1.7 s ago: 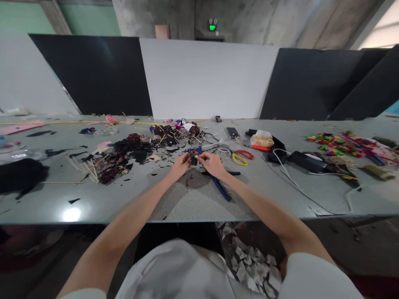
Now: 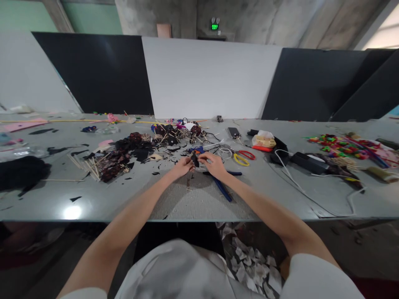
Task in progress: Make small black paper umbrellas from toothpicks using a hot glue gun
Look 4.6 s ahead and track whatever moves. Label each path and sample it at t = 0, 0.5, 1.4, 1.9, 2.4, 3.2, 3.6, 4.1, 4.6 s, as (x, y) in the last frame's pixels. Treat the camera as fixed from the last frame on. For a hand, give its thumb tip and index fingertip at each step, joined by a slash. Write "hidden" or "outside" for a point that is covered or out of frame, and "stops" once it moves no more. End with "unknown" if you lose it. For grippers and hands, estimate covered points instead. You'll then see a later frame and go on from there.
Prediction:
left hand: (199, 161)/(194, 167) (197, 164)/(193, 168) (190, 167)/(193, 167) (191, 165)/(196, 165) (192, 165)/(198, 163) (196, 161)/(192, 164) (196, 157)/(193, 161) (197, 159)/(191, 164) (195, 162)/(195, 164)

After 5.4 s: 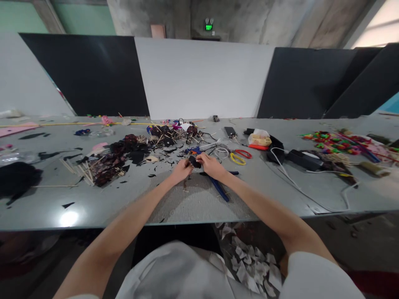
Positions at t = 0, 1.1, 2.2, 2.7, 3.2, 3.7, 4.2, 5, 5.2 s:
small black paper umbrella: (195, 162) (193, 163) (182, 154) stops
blue hot glue gun: (195, 150) (195, 150) hidden (209, 136) (214, 141) (208, 146) stops
left hand: (196, 166)/(192, 167) (190, 167)/(192, 168) (185, 156)/(182, 158) (188, 155)/(184, 159) (189, 156)/(188, 157) stops

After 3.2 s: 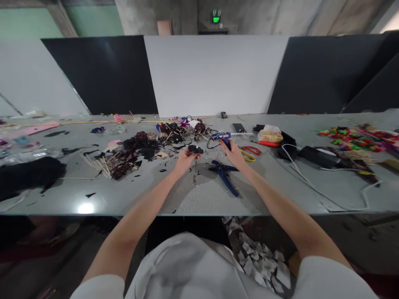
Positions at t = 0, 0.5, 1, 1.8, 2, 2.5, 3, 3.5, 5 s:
blue hot glue gun: (224, 138) (218, 142) stops
right hand: (221, 145)/(223, 146) (215, 150)/(220, 149) stops

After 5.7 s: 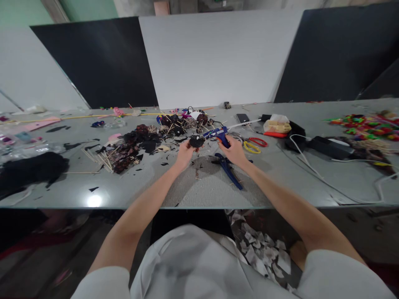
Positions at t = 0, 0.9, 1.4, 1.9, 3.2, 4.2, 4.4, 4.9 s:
left hand: (198, 145)/(199, 145) (200, 144)/(198, 145) (199, 146)/(198, 145) (198, 146)/(197, 145) (197, 148)/(194, 146) (197, 147)/(192, 147) stops

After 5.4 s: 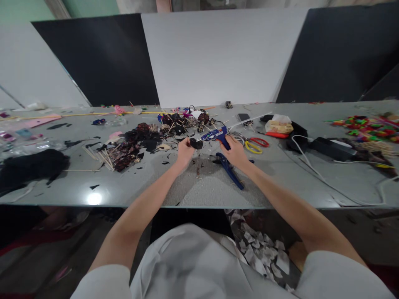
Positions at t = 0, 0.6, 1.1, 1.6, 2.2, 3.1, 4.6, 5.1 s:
small black paper umbrella: (196, 144) (197, 145) (199, 146) (202, 146) (203, 144) (205, 146) stops
blue hot glue gun: (219, 135) (219, 135) (223, 131) (229, 135) (225, 143) (232, 143) stops
left hand: (196, 147)/(191, 147) (198, 148)/(192, 148) (198, 149)/(194, 149) (202, 148)/(199, 150) (204, 146)/(204, 148) (207, 150)/(205, 151) (207, 145)/(203, 149) (207, 147)/(201, 148)
right hand: (221, 144)/(219, 137) (222, 146)/(217, 140) (224, 141)/(223, 134) (226, 142)/(231, 141) (216, 145)/(216, 143) (211, 153)/(212, 155) (212, 153)/(211, 156) (211, 156)/(212, 156)

